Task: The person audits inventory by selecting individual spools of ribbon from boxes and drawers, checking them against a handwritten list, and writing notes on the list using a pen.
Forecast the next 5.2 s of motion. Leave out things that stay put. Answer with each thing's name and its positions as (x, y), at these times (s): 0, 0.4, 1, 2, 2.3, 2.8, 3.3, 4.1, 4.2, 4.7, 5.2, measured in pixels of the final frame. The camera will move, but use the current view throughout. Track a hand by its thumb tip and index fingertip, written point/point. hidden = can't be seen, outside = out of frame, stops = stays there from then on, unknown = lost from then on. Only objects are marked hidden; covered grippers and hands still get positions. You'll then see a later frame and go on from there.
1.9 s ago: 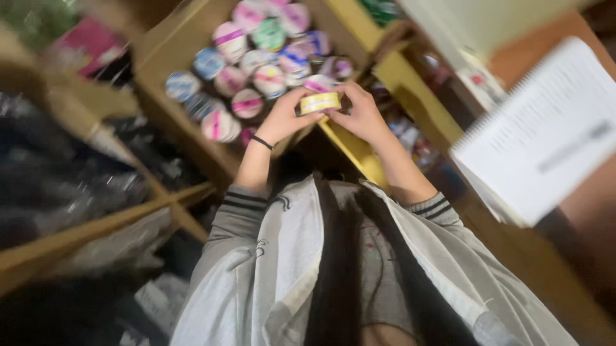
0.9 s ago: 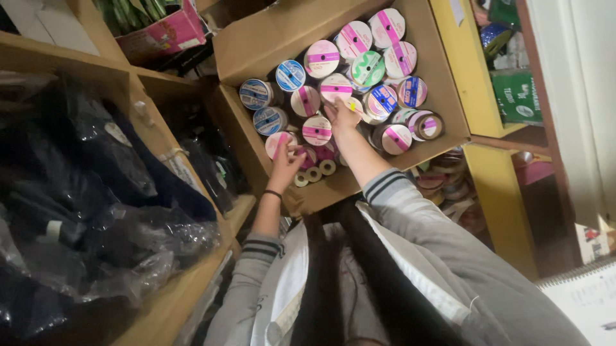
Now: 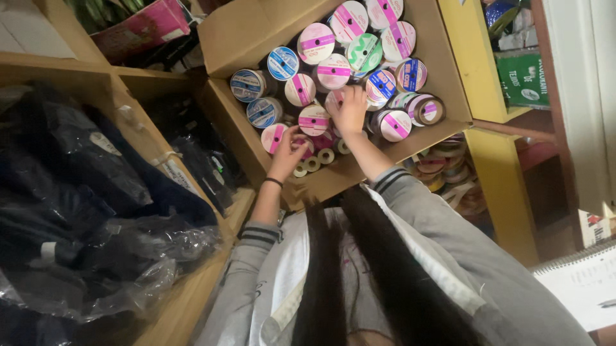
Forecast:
pink-striped ribbon spool with yellow tag: (337, 102) (336, 100) (337, 101) (336, 107) (335, 104) (331, 92) (335, 89) (335, 85) (337, 85) (335, 75) (335, 76)
left hand: (308, 144)/(298, 126) (312, 147)/(302, 129) (329, 153)/(321, 132) (326, 157)/(320, 133) (325, 157)/(319, 133) (322, 132)/(320, 116) (334, 91)/(330, 85) (337, 87)/(331, 82) (336, 83)/(333, 81) (331, 83)/(328, 82) (325, 93)/(322, 87)
right hand: (329, 101)/(340, 90) (327, 114)/(349, 82) (330, 117)/(345, 90) (325, 127)/(338, 86) (328, 121)/(337, 82) (328, 112)/(324, 75) (334, 109)/(332, 72) (333, 105)/(337, 74) (332, 105)/(341, 73) (332, 90)/(339, 61) (331, 92)/(333, 69)

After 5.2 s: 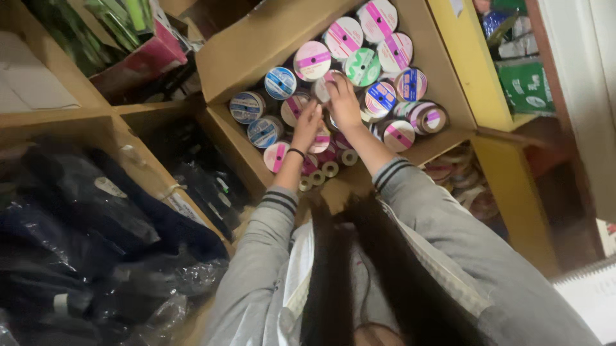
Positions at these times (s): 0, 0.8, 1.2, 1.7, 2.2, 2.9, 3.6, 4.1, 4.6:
left hand: (320, 106)/(317, 99) (314, 144)/(312, 136) (312, 151)/(308, 144) (314, 117)/(306, 114) (323, 101)/(311, 97) (431, 193)/(434, 189) (406, 182)/(400, 169) (406, 198)/(417, 168) (429, 217)/(415, 201)
right hand: (326, 103)/(327, 81) (338, 134)/(348, 103) (343, 132)/(352, 106) (350, 138)/(360, 118) (386, 155)/(394, 135) (434, 232)/(439, 223) (432, 256)/(436, 249) (440, 273)/(447, 266) (438, 261)/(441, 255)

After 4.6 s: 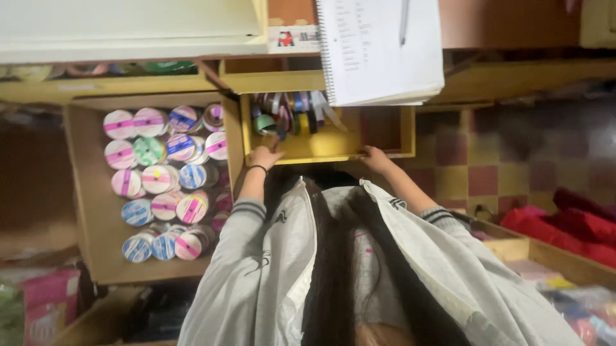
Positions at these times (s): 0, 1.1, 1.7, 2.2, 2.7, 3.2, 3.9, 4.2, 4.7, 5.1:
gold ribbon spool with pink-striped label: hidden (326, 140) (336, 133) (346, 119) (352, 115) (354, 126) (355, 110) (357, 110) stops
pen with black cap: (404, 17) (404, 17) (404, 17) outside outside outside outside outside (373, 10) outside
spiral notebook with handwritten list: (381, 43) (381, 43) (381, 43) (377, 16) (378, 19) (377, 20) (375, 21) (374, 21) (374, 35) (374, 35)
left hand: (285, 153)/(274, 155) (325, 152)/(294, 151) (344, 144)/(338, 125) (352, 136)/(341, 92) (352, 131)/(331, 120) (359, 137)/(337, 130) (357, 122)/(341, 105) (356, 126)/(344, 99) (359, 123)/(348, 93) (360, 117)/(353, 86)
right hand: (356, 158)/(356, 151) (339, 145)/(341, 124) (405, 29)/outside (390, 13)/outside (392, 15)/outside (390, 18)/outside (382, 24)/outside (380, 27)/outside (383, 46)/(395, 8) (381, 14)/(382, 8)

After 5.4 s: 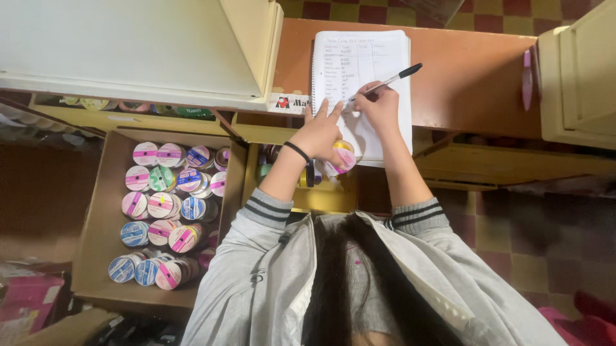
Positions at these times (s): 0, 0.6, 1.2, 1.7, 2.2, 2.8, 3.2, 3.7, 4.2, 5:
gold ribbon spool with pink-striped label: (341, 158) (341, 159) (283, 170) (211, 224) (194, 206) (181, 206) stops
ribbon spool with blue and white label: hidden hidden hidden hidden hidden hidden (252, 188) (252, 188) (254, 187) (229, 175)
pen with black cap: (383, 84) (383, 84) (375, 78) (370, 89) stops
left hand: (339, 166)/(338, 142) (341, 167)/(338, 146) (292, 179)/(285, 160) (203, 219)/(211, 221) (188, 242)/(198, 245) (196, 231)/(202, 237) (231, 206)/(234, 211) (266, 219)/(268, 221) (237, 234)/(239, 237) (279, 195)/(242, 174)
right hand: (356, 99)/(357, 95) (356, 99)/(358, 95) (363, 100)/(379, 81) (209, 221)/(212, 209) (198, 205)/(203, 199) (187, 197)/(196, 191) (279, 169)/(277, 167) (288, 203)/(286, 198) (264, 195)/(279, 187) (267, 191)/(271, 179)

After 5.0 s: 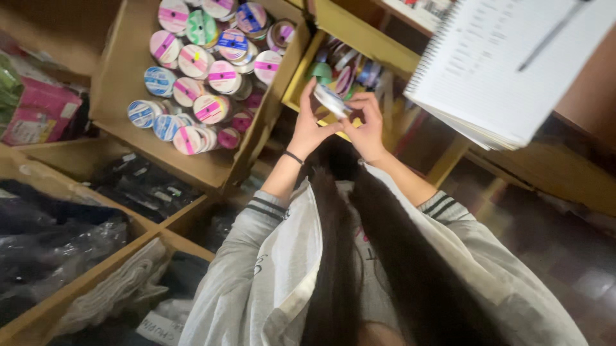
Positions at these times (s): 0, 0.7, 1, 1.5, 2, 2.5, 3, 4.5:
ribbon spool with blue and white label: (331, 101) (410, 132) (430, 138) (423, 131) (443, 106) (441, 105) (435, 106) (241, 143)
pen with black cap: (551, 36) (551, 36) (568, 23) (552, 40) (579, 69) (558, 72) (550, 71) (508, 63)
spiral notebook with handwritten list: (505, 62) (505, 62) (505, 62) (525, 47) (525, 43) (492, 63) stops
left hand: (346, 125)/(314, 80) (380, 115)/(390, 57) (385, 123)/(437, 85) (384, 117)/(446, 71) (405, 108)/(459, 46) (406, 113)/(451, 51) (402, 116)/(450, 51) (268, 152)/(240, 119)
right hand: (336, 116)/(347, 104) (555, 51)/(599, 37) (546, 29)/(586, 11) (555, 46)/(592, 19) (548, 55)/(562, 61) (504, 67)/(510, 62) (498, 66)/(504, 61) (254, 146)/(261, 143)

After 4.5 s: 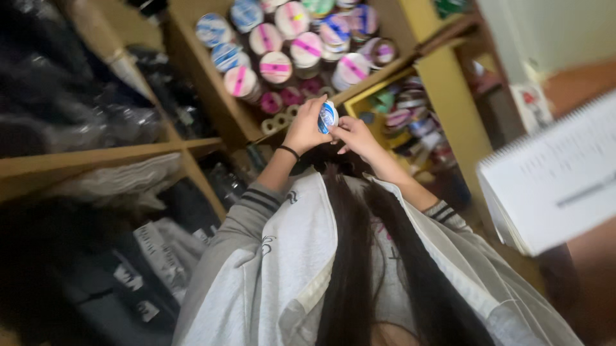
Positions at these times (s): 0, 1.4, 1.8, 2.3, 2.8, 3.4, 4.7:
ribbon spool with blue and white label: (327, 117) (248, 11) (246, 5) stops
bright yellow ribbon spool: hidden hidden hidden hidden (426, 164) (426, 162) (460, 190)
left hand: (332, 139)/(327, 96) (261, 86)/(255, 73) (271, 80)/(269, 70) (360, 111)/(363, 103) (384, 158)/(387, 151) (372, 171)/(376, 163) (453, 196)/(471, 180)
right hand: (329, 127)/(332, 127) (250, 26)/(258, 26) (256, 28)/(262, 37) (391, 130)/(393, 137) (414, 178)/(415, 178) (423, 166)/(420, 169) (470, 215)/(481, 207)

